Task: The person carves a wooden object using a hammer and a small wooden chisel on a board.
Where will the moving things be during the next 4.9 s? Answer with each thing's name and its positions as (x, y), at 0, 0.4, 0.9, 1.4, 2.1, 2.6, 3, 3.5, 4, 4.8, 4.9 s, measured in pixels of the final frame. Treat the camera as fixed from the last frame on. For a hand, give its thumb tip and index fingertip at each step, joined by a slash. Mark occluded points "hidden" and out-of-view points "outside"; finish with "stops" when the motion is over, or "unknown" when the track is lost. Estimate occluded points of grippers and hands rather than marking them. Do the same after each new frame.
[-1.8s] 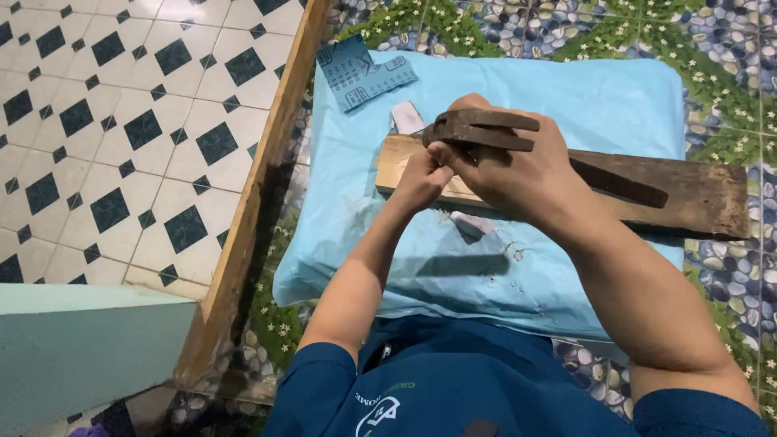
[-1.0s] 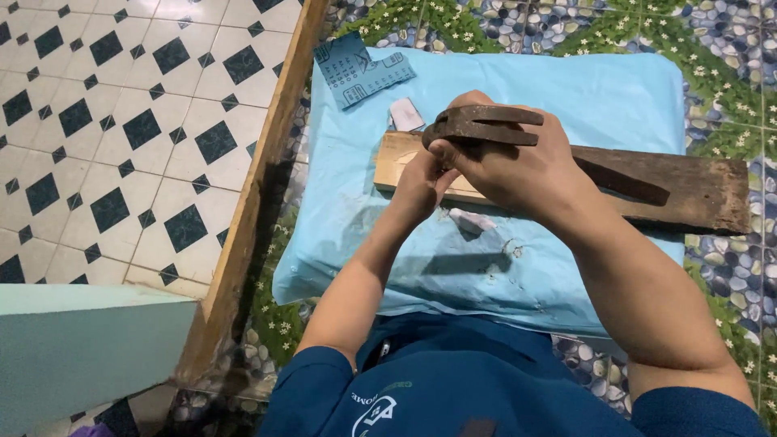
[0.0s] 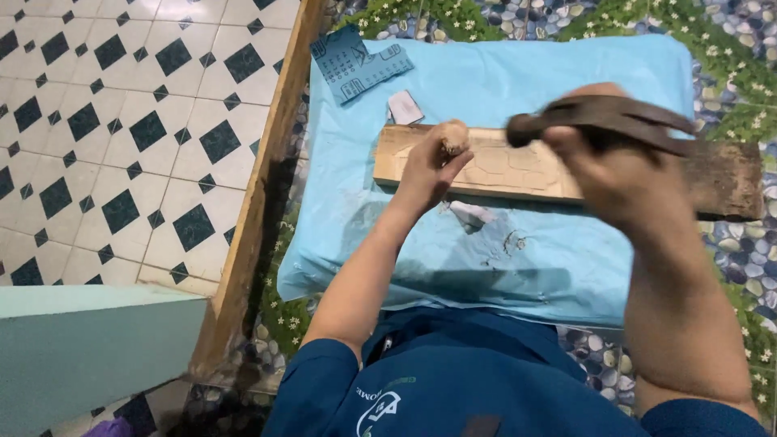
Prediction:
rusty claw hammer: (601, 121) (656, 201) (632, 209) (639, 138) (598, 71) (612, 95) (631, 123) (633, 134) (634, 118) (625, 114) (616, 111)
wooden-handled chisel: (453, 142) (487, 142) (502, 120) (504, 128) (507, 130) (478, 126) (491, 135) (520, 156) (522, 137) (520, 142) (524, 145)
left hand: (468, 160)/(461, 137) (498, 162)/(500, 150) (513, 135)/(515, 121) (518, 143)/(511, 122) (518, 154)/(511, 129) (497, 138)/(497, 119) (504, 148)/(506, 124) (538, 174)/(532, 167) (540, 153)/(532, 154) (537, 154)/(528, 152) (544, 157)/(529, 158)
right hand: (539, 135)/(557, 111) (628, 200)/(632, 179) (600, 209)/(603, 190) (591, 142)/(595, 121) (527, 83)/(547, 61) (547, 111)/(558, 107) (565, 137)/(584, 119) (558, 143)/(582, 119) (570, 125)/(596, 110) (556, 119)/(584, 102) (552, 116)/(581, 99)

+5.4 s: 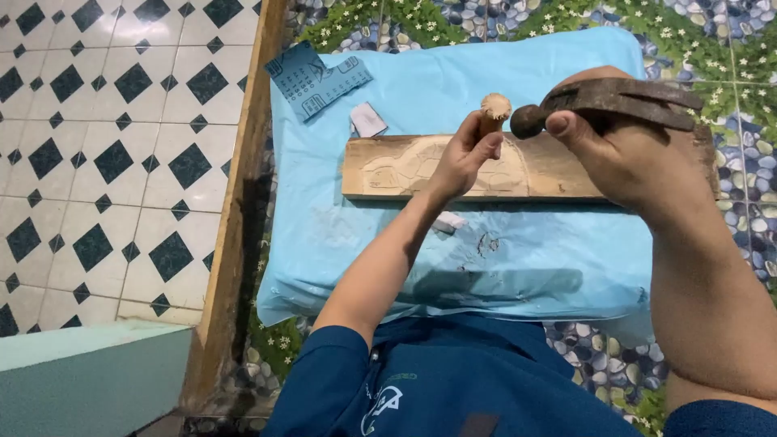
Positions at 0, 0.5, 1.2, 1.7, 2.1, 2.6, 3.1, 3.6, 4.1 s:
rusty claw hammer: (611, 103) (601, 113) (560, 107) (579, 103) (601, 87) (585, 102) (578, 101) (569, 101) (578, 107)
wooden-handled chisel: (492, 120) (489, 137) (489, 144) (495, 143) (494, 132) (499, 142) stops
left hand: (494, 136)/(499, 118) (487, 159)/(498, 138) (491, 160)/(499, 147) (497, 165)/(505, 144) (489, 150)/(504, 132) (494, 156)/(506, 146) (491, 157)/(504, 144) (493, 160)/(499, 146) (494, 166)/(500, 155)
right hand: (543, 114)/(561, 101) (532, 134)/(546, 106) (502, 126)/(521, 93) (520, 115)/(540, 95) (536, 99)/(558, 83) (522, 117)/(541, 95) (515, 115)/(537, 91) (522, 111)/(540, 94) (519, 120)/(540, 100)

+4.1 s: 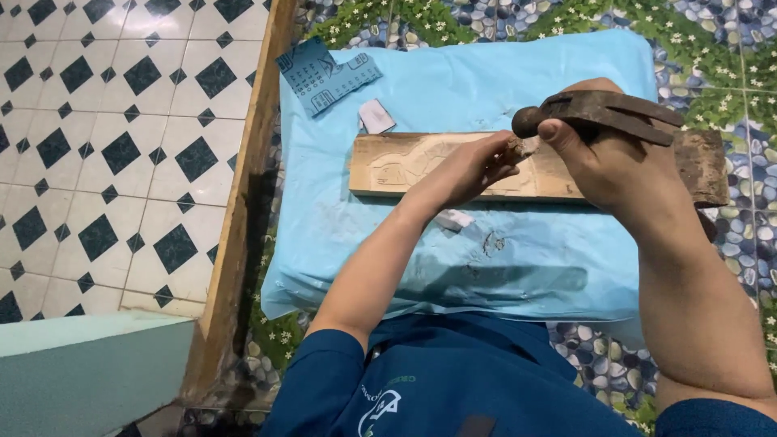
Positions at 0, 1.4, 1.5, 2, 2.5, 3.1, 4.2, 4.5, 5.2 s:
rusty claw hammer: (601, 114) (606, 155) (571, 155) (600, 139) (646, 142) (625, 146) (590, 140) (581, 128) (570, 122)
wooden-handled chisel: (514, 149) (498, 163) (496, 170) (493, 157) (511, 147) (503, 154) (507, 154) (504, 147) (492, 148)
left hand: (509, 169)/(516, 158) (492, 175)/(516, 165) (498, 174)/(518, 167) (485, 170)/(506, 160) (501, 168)/(527, 138) (489, 166)/(514, 155) (520, 168)/(519, 162) (516, 163)/(512, 158) (509, 153)/(510, 146)
right hand: (541, 123)/(562, 105) (543, 165)/(561, 136) (522, 164)/(541, 138) (533, 151)/(555, 131) (577, 148)/(605, 130) (560, 158)/(583, 133) (525, 151)/(546, 123) (523, 135)/(552, 113) (512, 128)/(544, 107)

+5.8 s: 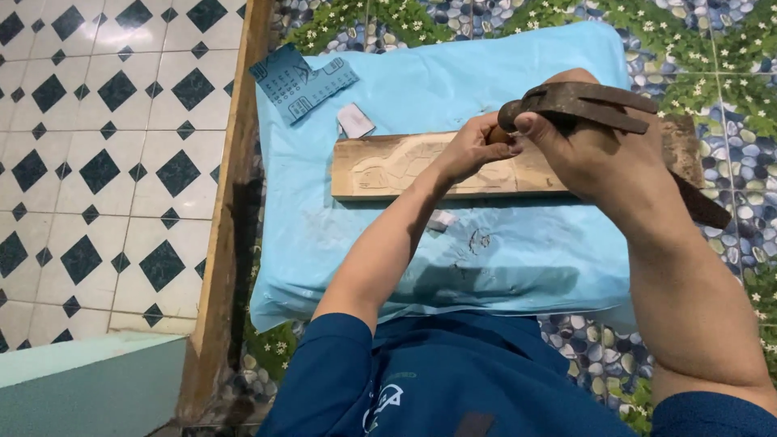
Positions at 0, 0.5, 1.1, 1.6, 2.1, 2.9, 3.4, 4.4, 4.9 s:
rusty claw hammer: (583, 108) (601, 110) (573, 108) (595, 113) (604, 127) (580, 107) (591, 103) (603, 98) (574, 94)
wooden-handled chisel: (498, 135) (493, 128) (495, 140) (422, 127) (450, 128) (504, 139) (495, 135) (496, 128) (485, 134)
left hand: (518, 149)/(521, 136) (509, 147)/(519, 119) (511, 154)/(495, 149) (425, 108)/(421, 110) (455, 124)/(454, 124) (521, 155)/(522, 143) (513, 145)/(517, 128) (512, 145)/(520, 124) (502, 146)/(495, 141)
right hand: (515, 117)/(546, 94) (528, 119)/(561, 95) (511, 115)/(543, 101) (533, 119)/(549, 121) (540, 134)/(566, 118) (526, 109)/(559, 88) (518, 110)/(549, 86) (531, 108)/(570, 83) (503, 104)/(522, 97)

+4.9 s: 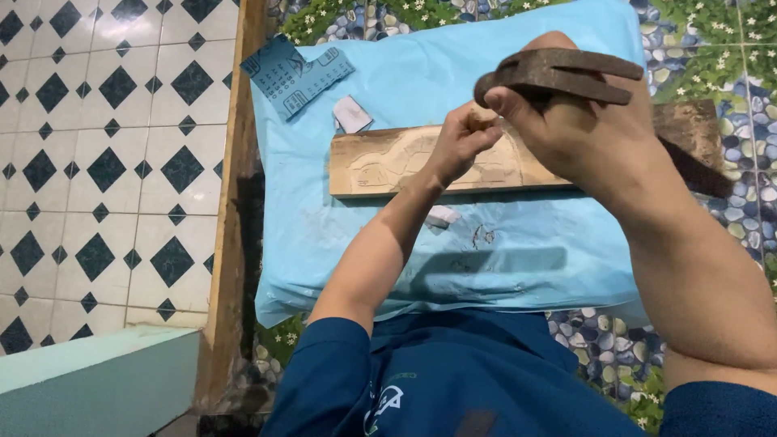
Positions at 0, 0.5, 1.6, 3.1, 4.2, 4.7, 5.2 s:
rusty claw hammer: (563, 76) (593, 76) (589, 87) (568, 77) (594, 84) (570, 75) (586, 76)
wooden-handled chisel: (477, 121) (487, 113) (484, 103) (488, 118) (496, 129) stops
left hand: (496, 133)/(489, 129) (507, 128)/(512, 107) (491, 113)/(501, 90) (499, 133)/(502, 105) (502, 145)/(512, 112) (508, 137)/(505, 123) (498, 138)/(511, 111)
right hand: (487, 92)/(508, 83) (523, 89)/(556, 71) (522, 103)/(543, 92) (501, 89)/(534, 68) (512, 100)/(547, 62) (497, 87)/(534, 63) (514, 92)/(545, 62)

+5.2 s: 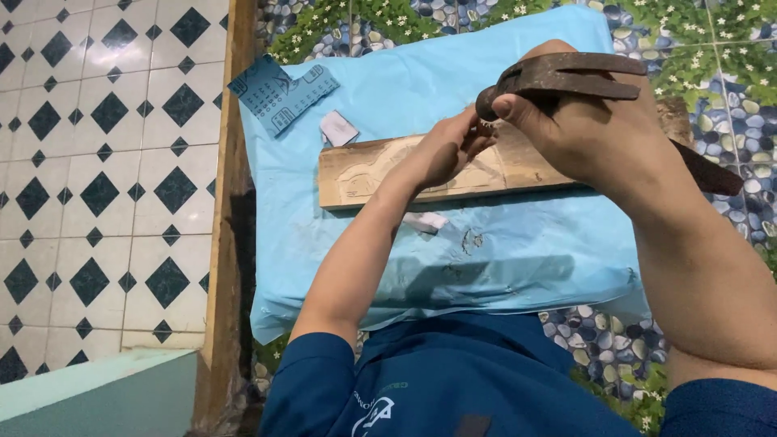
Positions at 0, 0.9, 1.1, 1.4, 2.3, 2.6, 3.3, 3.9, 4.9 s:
rusty claw hammer: (565, 79) (558, 87) (566, 83) (568, 79) (606, 127) (594, 154) (588, 148) (537, 79) (607, 158)
wooden-handled chisel: (483, 127) (488, 124) (493, 123) (495, 125) (372, 129) (402, 131) (445, 127) (454, 131) (458, 120)
left hand: (487, 142)/(498, 115) (501, 129)/(505, 113) (502, 125)/(510, 104) (497, 110)/(511, 112) (390, 134)/(375, 109) (412, 143)/(405, 115) (465, 139)/(451, 111) (473, 138)/(469, 108) (439, 100)/(469, 128)
right hand: (496, 97)/(525, 67) (498, 102)/(534, 74) (504, 99)/(536, 77) (503, 96)/(532, 78) (559, 130)/(568, 123) (563, 155)/(571, 159) (548, 156)/(557, 142) (470, 102)/(492, 69) (568, 166)/(566, 148)

